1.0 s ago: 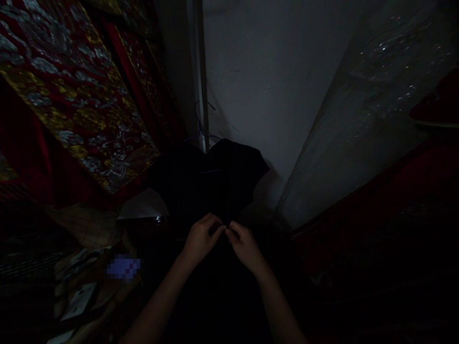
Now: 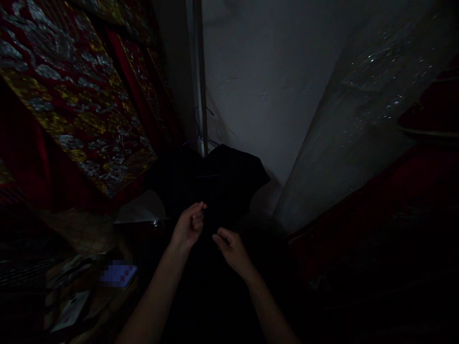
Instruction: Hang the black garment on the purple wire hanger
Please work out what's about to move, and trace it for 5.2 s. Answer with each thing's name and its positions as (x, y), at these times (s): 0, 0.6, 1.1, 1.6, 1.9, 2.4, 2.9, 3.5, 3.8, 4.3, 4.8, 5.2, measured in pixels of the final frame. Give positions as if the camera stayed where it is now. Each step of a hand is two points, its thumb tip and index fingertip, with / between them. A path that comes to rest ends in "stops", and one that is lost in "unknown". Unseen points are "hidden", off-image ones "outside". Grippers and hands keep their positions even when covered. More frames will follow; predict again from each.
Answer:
black garment: (209, 208) (211, 210) (211, 214) (227, 219) (222, 227) (217, 235) (196, 264) (209, 271) (213, 258) (213, 250) (204, 240) (195, 235)
left hand: (206, 201)/(204, 208) (206, 171)/(207, 176) (202, 173)/(201, 181) (207, 187)/(196, 184) (196, 151)/(186, 144) (178, 164)/(179, 164) (154, 205)/(155, 204) (216, 231)/(221, 238) (199, 205)/(216, 206) (201, 254)/(202, 253) (183, 228)/(184, 232) (160, 202)/(154, 210)
right hand: (214, 235)/(220, 245) (222, 206)/(219, 195) (204, 166)/(205, 173) (302, 159)/(297, 164) (281, 195)/(284, 196) (273, 201)/(268, 204) (220, 212)/(216, 212) (211, 219)/(207, 208) (214, 215)/(207, 197) (229, 190)/(222, 179) (231, 165)/(223, 157) (228, 174)/(222, 173)

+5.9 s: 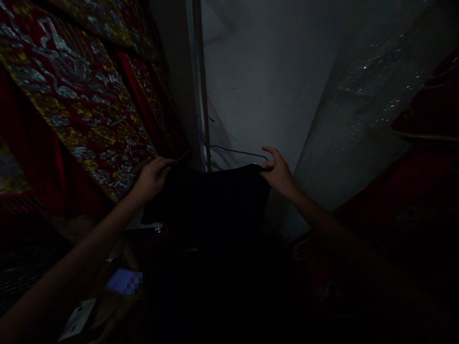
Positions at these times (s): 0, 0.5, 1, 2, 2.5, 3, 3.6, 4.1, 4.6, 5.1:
black garment: (212, 229) (226, 224) (214, 219) (196, 250) (209, 208) (206, 220) (201, 223) (215, 216) stops
purple wire hanger: (214, 159) (210, 155) (203, 153) (185, 195) (208, 145) (208, 158) stops
left hand: (172, 168)/(178, 164) (170, 155)/(172, 157) (173, 149)/(170, 152) (221, 175)/(221, 161) (148, 180)/(170, 182) unknown

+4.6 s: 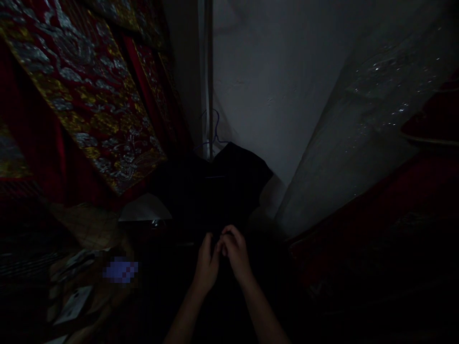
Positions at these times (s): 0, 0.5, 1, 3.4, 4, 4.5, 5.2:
black garment: (212, 210) (211, 212) (207, 212) (211, 232) (221, 243) (208, 243) (219, 226)
right hand: (223, 235)/(223, 234) (216, 236)/(216, 240) (221, 197)/(219, 199) (218, 203)/(220, 206) (233, 172)/(229, 173) (231, 173)/(237, 182) (260, 169)/(256, 171)

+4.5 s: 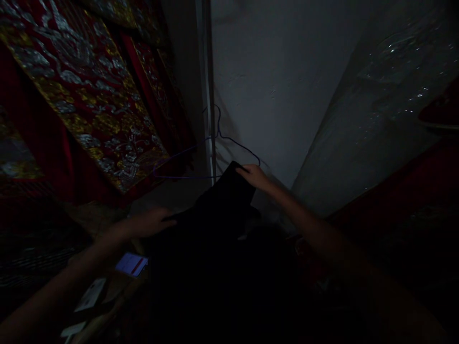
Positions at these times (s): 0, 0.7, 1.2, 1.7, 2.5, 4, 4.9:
black garment: (212, 239) (222, 222) (225, 217) (223, 208) (226, 205) (218, 207) (214, 204)
purple wire hanger: (212, 158) (212, 158) (218, 147) (213, 145) (224, 125) (212, 149) (213, 147)
left hand: (181, 222)/(183, 224) (185, 160)/(195, 150) (184, 151)/(184, 156) (179, 154)/(180, 154) (205, 143)/(211, 142) (212, 222)/(211, 216) (227, 235)/(232, 233)
right hand: (234, 169)/(241, 178) (263, 165)/(260, 167) unknown

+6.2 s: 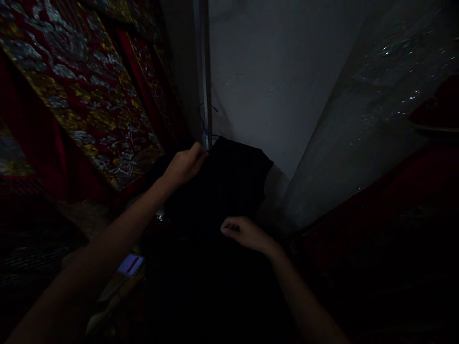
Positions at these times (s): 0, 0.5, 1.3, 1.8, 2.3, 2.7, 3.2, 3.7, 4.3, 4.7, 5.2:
black garment: (214, 210) (210, 213) (212, 212) (210, 212) (210, 212) (210, 211) (223, 213) (221, 221) (213, 241) (196, 258) (213, 267)
left hand: (204, 155)/(202, 155) (204, 163)/(202, 166) (211, 164)/(210, 169) (213, 161)/(211, 165) (213, 164)/(211, 170) (215, 190)/(210, 196) (205, 180)/(197, 179) (209, 150)/(192, 137) (172, 172)/(172, 170) (163, 196)/(164, 193) (217, 218)/(219, 193)
right hand: (221, 229)/(224, 230) (210, 158)/(211, 161) (215, 150)/(218, 154) (216, 156)/(217, 160) (217, 158)/(217, 162) (231, 133)/(230, 139) (278, 151)/(278, 152) (269, 181)/(271, 181) (254, 191)/(255, 195) (224, 211)/(224, 211) (221, 187)/(208, 204)

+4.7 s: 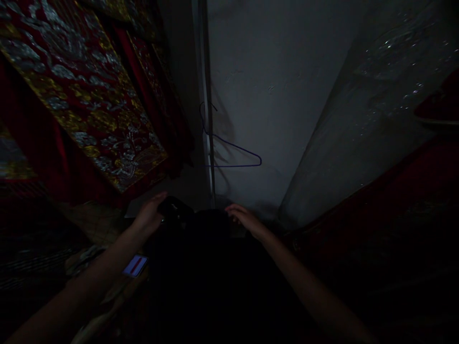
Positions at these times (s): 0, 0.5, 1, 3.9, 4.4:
black garment: (201, 258) (219, 267) (230, 265) (220, 211) (215, 203)
left hand: (166, 197)/(167, 193) (222, 218)/(223, 192) (223, 238)/(222, 252) unknown
right hand: (227, 211)/(227, 211) (225, 187)/(212, 204) (235, 244)/(228, 230) (261, 163)/(247, 168) (245, 168)/(241, 168)

